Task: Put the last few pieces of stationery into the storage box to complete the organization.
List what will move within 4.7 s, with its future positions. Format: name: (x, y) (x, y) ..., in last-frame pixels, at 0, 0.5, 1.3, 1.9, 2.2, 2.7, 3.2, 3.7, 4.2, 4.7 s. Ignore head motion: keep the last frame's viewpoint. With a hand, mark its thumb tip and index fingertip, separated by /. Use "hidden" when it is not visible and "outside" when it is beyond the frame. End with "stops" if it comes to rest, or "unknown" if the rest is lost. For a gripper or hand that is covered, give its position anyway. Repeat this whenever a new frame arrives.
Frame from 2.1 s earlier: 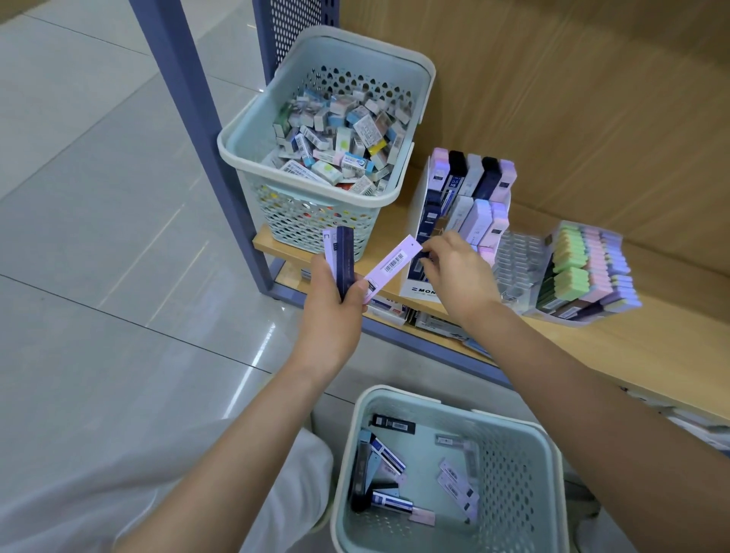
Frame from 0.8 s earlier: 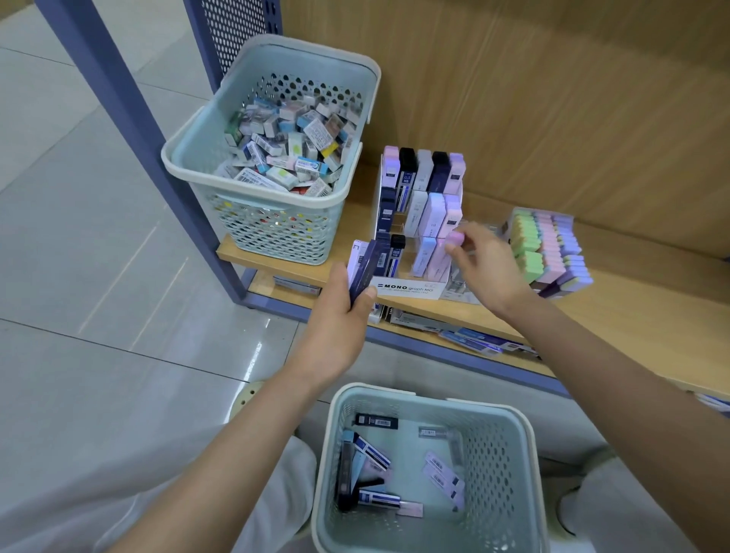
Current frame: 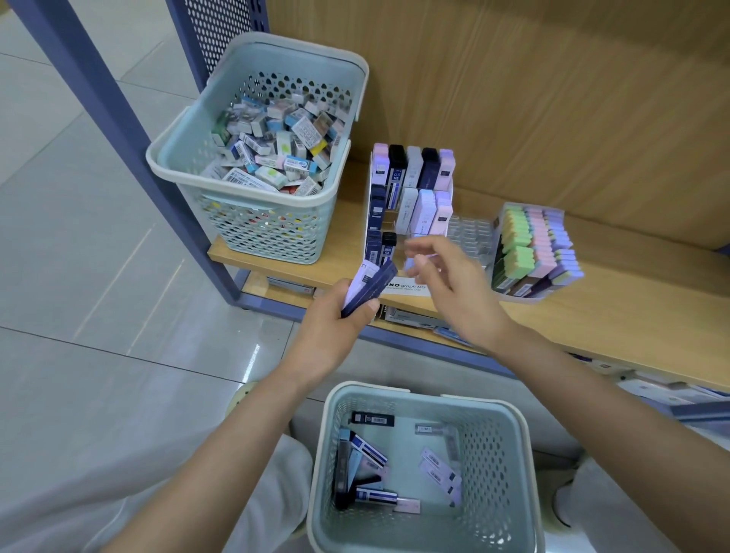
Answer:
navy pencil lead case: (370, 288) (382, 312) (383, 248) (372, 256) stops
lilac pencil lead case: (360, 279) (348, 285) (327, 271) (328, 276) (327, 276) (342, 283) (412, 304) (462, 259) (432, 259) (433, 260)
left hand: (375, 296)/(376, 303) (377, 295)/(374, 302) (325, 273)/(330, 278) (324, 277)/(322, 274) (323, 276)/(323, 275) (339, 283)/(336, 278) (420, 296)/(413, 291) (404, 255)/(413, 225) (389, 262)/(404, 222) (391, 267)/(408, 223)
right hand: (415, 256)/(403, 242) (392, 342)/(396, 329) (380, 246)/(380, 237) (376, 245)/(374, 236) (381, 248)/(380, 241) (395, 258)/(378, 243) (399, 332)/(399, 273) (464, 248)/(468, 233) (441, 261)/(439, 255) (464, 307)/(445, 269)

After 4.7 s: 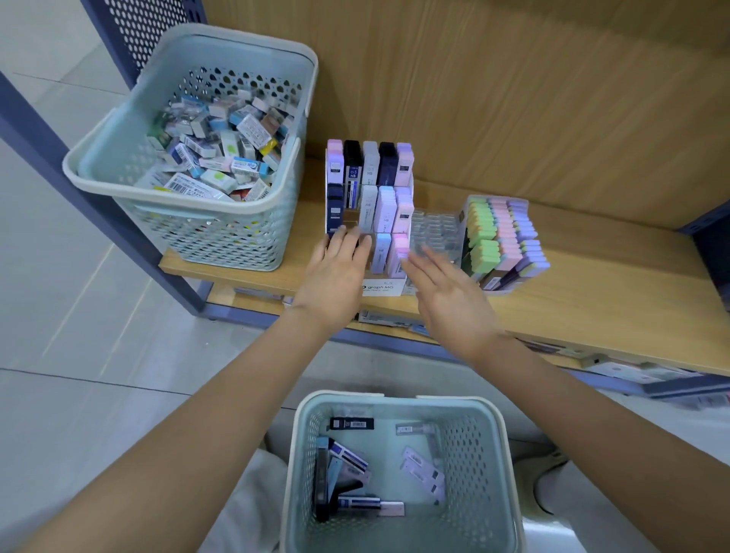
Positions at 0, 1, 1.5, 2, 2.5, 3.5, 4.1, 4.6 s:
black striped MONO lead case: (349, 457) (349, 457) (361, 449) (412, 450) (485, 461) (541, 460) stops
lilac pencil lead case: hidden (414, 459) (411, 469) (416, 457) (488, 480) (542, 478) stops
left hand: (354, 269)/(369, 222) (371, 456)/(368, 428) (353, 462)/(361, 432) (402, 442)/(412, 442) (425, 458)/(425, 453) (415, 440)/(416, 422) (434, 447)/(416, 441) (415, 448)/(403, 430)
right hand: (433, 304)/(411, 267) (413, 462)/(415, 438) (412, 463)/(411, 457) (411, 455)/(405, 449) (473, 466)/(479, 457) (532, 456)/(531, 464) (530, 460)/(528, 467) (528, 458)/(524, 464)

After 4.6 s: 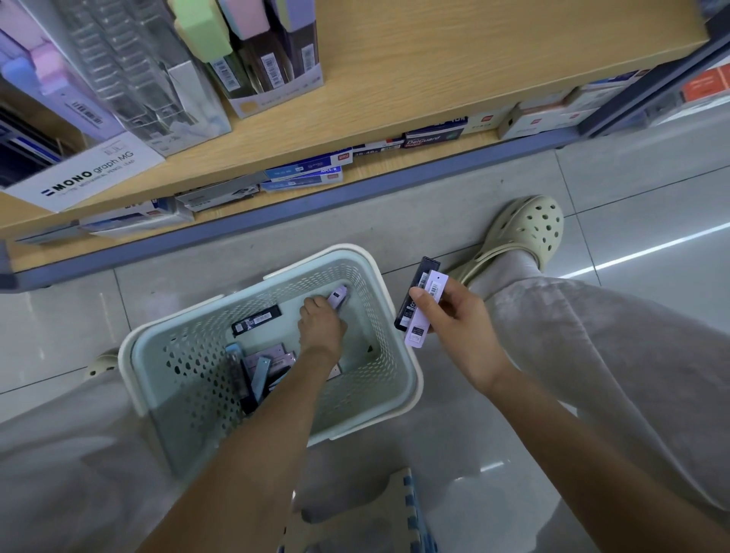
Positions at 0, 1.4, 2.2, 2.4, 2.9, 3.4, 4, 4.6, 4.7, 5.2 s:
black striped MONO lead case: (416, 293) outside outside outside outside outside outside outside outside outside
lilac pencil lead case: (425, 309) (256, 252) (29, 103) (31, 96) (36, 103) (51, 110) (22, 105) stops
lilac pencil lead case: (336, 298) outside outside outside outside outside outside outside outside outside
left hand: (331, 315)/(318, 301) (28, 278)/outside outside outside outside outside outside outside outside outside
right hand: (412, 290)/(411, 297) (247, 269)/(254, 239) (20, 57)/(6, 45) (27, 28)/outside (11, 17)/(3, 42) (40, 66)/(16, 56) outside outside outside outside

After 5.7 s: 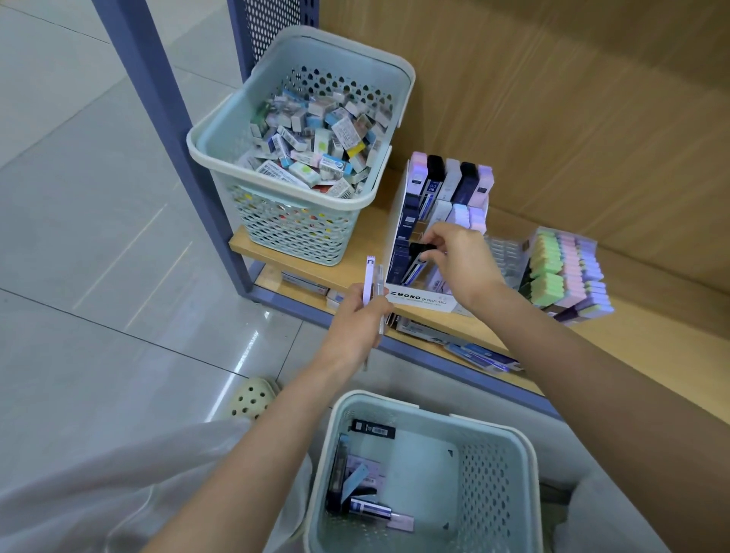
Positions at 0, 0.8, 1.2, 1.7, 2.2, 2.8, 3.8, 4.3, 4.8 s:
lilac pencil lead case: (368, 282) (393, 302) (406, 300) (417, 299) (435, 300) (463, 318) (457, 300) (447, 301) (459, 309)
clear pencil lead case: (380, 291) (406, 330) (471, 351) (530, 271) (511, 291) (535, 288) hidden hidden hidden
clear pencil lead case: hidden hidden (422, 330) (430, 365) (456, 341) (486, 359) (517, 278) (513, 290) hidden
left hand: (387, 299)/(392, 291) (407, 298)/(408, 338) (418, 294)/(431, 337) (440, 315)/(446, 314) (462, 303)/(474, 301) (493, 338)/(495, 329) (472, 307)/(475, 305) (455, 311)/(465, 292) (464, 311)/(482, 304)
right hand: (425, 251)/(421, 244) (407, 308)/(408, 303) (479, 323)/(476, 312) (542, 268)/(536, 259) (526, 275)/(512, 269) (493, 341)/(490, 326) (520, 263)/(516, 256) (521, 274)/(516, 267) (509, 269)/(484, 292)

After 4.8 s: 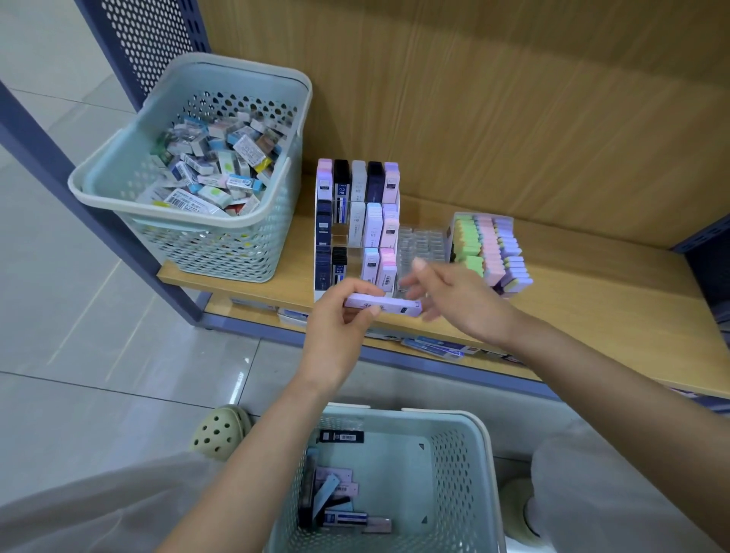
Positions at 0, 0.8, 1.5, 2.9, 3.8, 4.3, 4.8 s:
lilac pencil lead case: (383, 304) (390, 247) (369, 270) stops
pink pencil lead case: (378, 526) (378, 526) (378, 526) hidden (397, 459) (413, 470) (426, 464)
light blue pencil lead case: (325, 494) (325, 494) (325, 494) hidden (396, 482) (411, 491) (419, 486)
left hand: (376, 306)/(385, 296) (347, 294)/(352, 270) (326, 284)/(339, 245) (335, 485)/(339, 476) (373, 449)/(382, 454) (344, 488)/(343, 467) (365, 478)/(360, 479)
right hand: (411, 258)/(398, 284) (402, 235)/(393, 229) (381, 275)/(377, 268) (372, 513)/(368, 507) (380, 472)/(393, 479) (399, 480)/(405, 489) (408, 474)/(408, 476)

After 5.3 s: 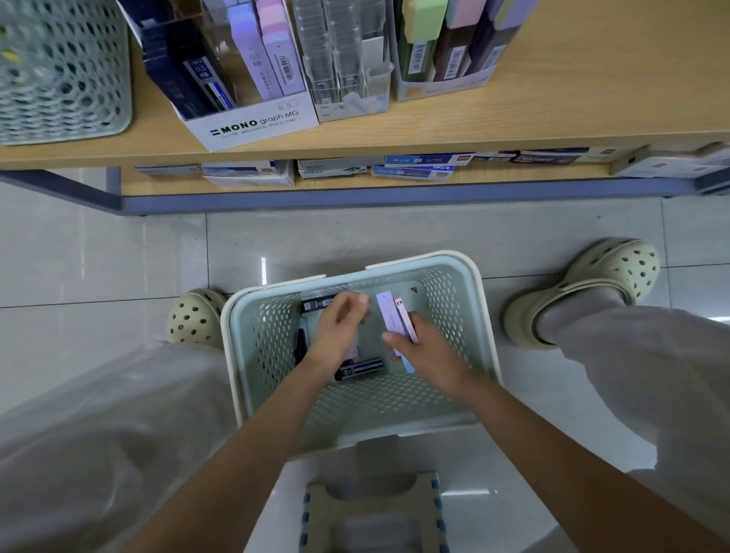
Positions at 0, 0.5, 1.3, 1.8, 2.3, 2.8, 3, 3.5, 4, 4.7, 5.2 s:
pink pencil lead case: (406, 320) (413, 330) (419, 336) (423, 347) (392, 364) (292, 110) (222, 40) (233, 62) (199, 49) (115, 17) (115, 17)
light blue pencil lead case: (406, 359) (415, 369) (415, 371) (399, 357) (330, 390) (170, 276) (145, 245) (145, 217) (160, 209) (92, 264) (108, 218)
lilac pencil lead case: (390, 315) (399, 325) (392, 319) (368, 326) (304, 290) (139, 169) (117, 148) (128, 130) (137, 141) (188, 126) outside
pale pink pencil lead case: (351, 348) (360, 345) (379, 340) (373, 374) (269, 337) (69, 220) (47, 191) (68, 165) (79, 175) (81, 197) (97, 183)
left hand: (366, 298)/(370, 306) (350, 351)/(337, 344) (403, 321)/(401, 326) (367, 311)/(377, 308) (311, 292)/(317, 295) (151, 172)/(147, 168) (131, 150)/(118, 140) (134, 134)/(133, 117) (142, 144)/(137, 130) (183, 142)/(179, 155) (164, 155)/(178, 150)
right hand: (383, 333)/(390, 330) (394, 341)/(399, 337) (395, 343)/(392, 342) (402, 356)/(398, 336) (397, 335)/(399, 323) (340, 73)/(325, 54) (269, 5)/(264, 15) (251, 37)/(250, 29) (198, 34)/(207, 37) (169, 114)/(169, 78) outside/(210, 4)

